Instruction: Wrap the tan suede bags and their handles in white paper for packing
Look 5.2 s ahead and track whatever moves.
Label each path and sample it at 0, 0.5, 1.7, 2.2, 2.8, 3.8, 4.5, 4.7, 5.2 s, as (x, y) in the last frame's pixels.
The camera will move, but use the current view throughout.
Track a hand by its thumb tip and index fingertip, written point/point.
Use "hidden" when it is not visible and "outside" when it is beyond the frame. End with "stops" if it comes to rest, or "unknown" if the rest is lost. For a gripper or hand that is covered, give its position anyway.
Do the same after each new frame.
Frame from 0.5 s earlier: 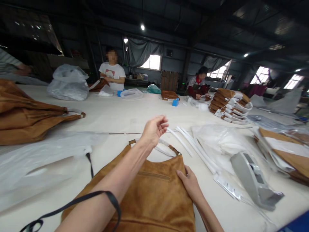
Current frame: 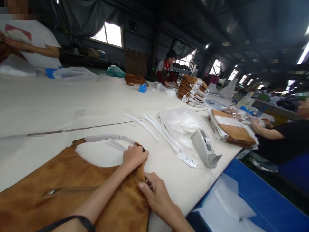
tan suede shoulder bag: (82, 197) (83, 193) (86, 182) (81, 196) (82, 195) (81, 188) (82, 183) stops
white hang tag in plastic sleeve: (187, 160) (186, 158) (156, 123) (152, 157) (167, 163) (154, 171) (145, 172) stops
left hand: (147, 152)/(144, 155) (145, 151)/(145, 153) (144, 146)/(144, 147) (151, 152)/(147, 156) (145, 146)/(140, 151) (135, 143)/(140, 140) (137, 143)/(135, 143) (137, 147)/(134, 148) (136, 147)/(137, 149)
right hand: (145, 181)/(142, 183) (189, 161)/(190, 164) (155, 122)/(158, 125) (149, 162)/(149, 146) (163, 147)/(165, 152) (143, 141)/(146, 145) (139, 145)/(143, 148) stops

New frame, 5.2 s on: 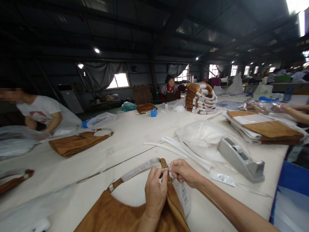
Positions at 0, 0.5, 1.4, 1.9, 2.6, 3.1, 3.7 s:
tan suede shoulder bag: (128, 224) (125, 229) (125, 230) (122, 231) outside stops
white hang tag in plastic sleeve: (183, 197) (184, 191) (178, 175) (170, 164) (160, 171) (148, 169) (199, 159)
left hand: (167, 172)/(168, 174) (162, 169)/(164, 173) (154, 166)/(155, 168) (160, 167)/(155, 158) (165, 172)/(161, 160) (151, 168)/(144, 163) (160, 171)/(161, 170)
right hand: (168, 169)/(171, 170) (170, 170)/(171, 173) (178, 184)/(176, 175) (169, 159)/(172, 162) (158, 170)/(160, 169) (174, 170)/(175, 169) (193, 164)/(195, 166)

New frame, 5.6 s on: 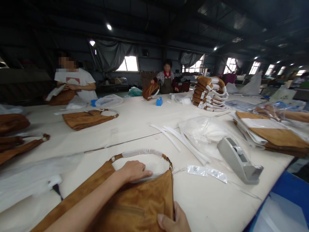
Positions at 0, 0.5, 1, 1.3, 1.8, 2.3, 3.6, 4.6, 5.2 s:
tan suede shoulder bag: (121, 209) (104, 200) (114, 173) (112, 173) (111, 176) (90, 210) outside outside (73, 230)
small white paper sheet: hidden hidden hidden hidden (225, 146) (191, 170) (177, 171) (184, 168) (169, 180)
left hand: (151, 171)/(142, 174) (168, 165)/(168, 167) (168, 169)/(167, 175) (169, 170)/(167, 175) (169, 168)/(167, 174) (164, 168)/(165, 171) (159, 168)/(162, 171) (162, 170)/(166, 174) (164, 172)/(163, 168)

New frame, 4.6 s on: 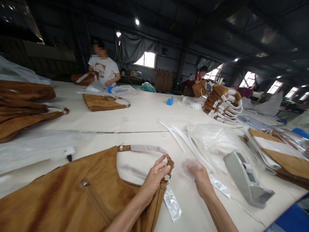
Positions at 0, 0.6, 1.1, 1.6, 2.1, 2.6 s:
tan suede shoulder bag: (89, 200) (90, 196) (94, 193) (96, 192) (95, 190) (98, 186)
small white paper sheet: (189, 169) (175, 177) (170, 173) (171, 171) (169, 172) (162, 170)
left hand: (170, 165)/(172, 170) (171, 168)/(169, 164) (168, 162)/(163, 165) (172, 169)/(169, 163) (169, 168)/(166, 163) (164, 167)/(160, 171)
right hand: (186, 164)/(187, 160) (174, 164)/(171, 164) (173, 160)/(171, 164) (175, 169)/(172, 170) (175, 171)/(172, 169) (168, 168)/(165, 173)

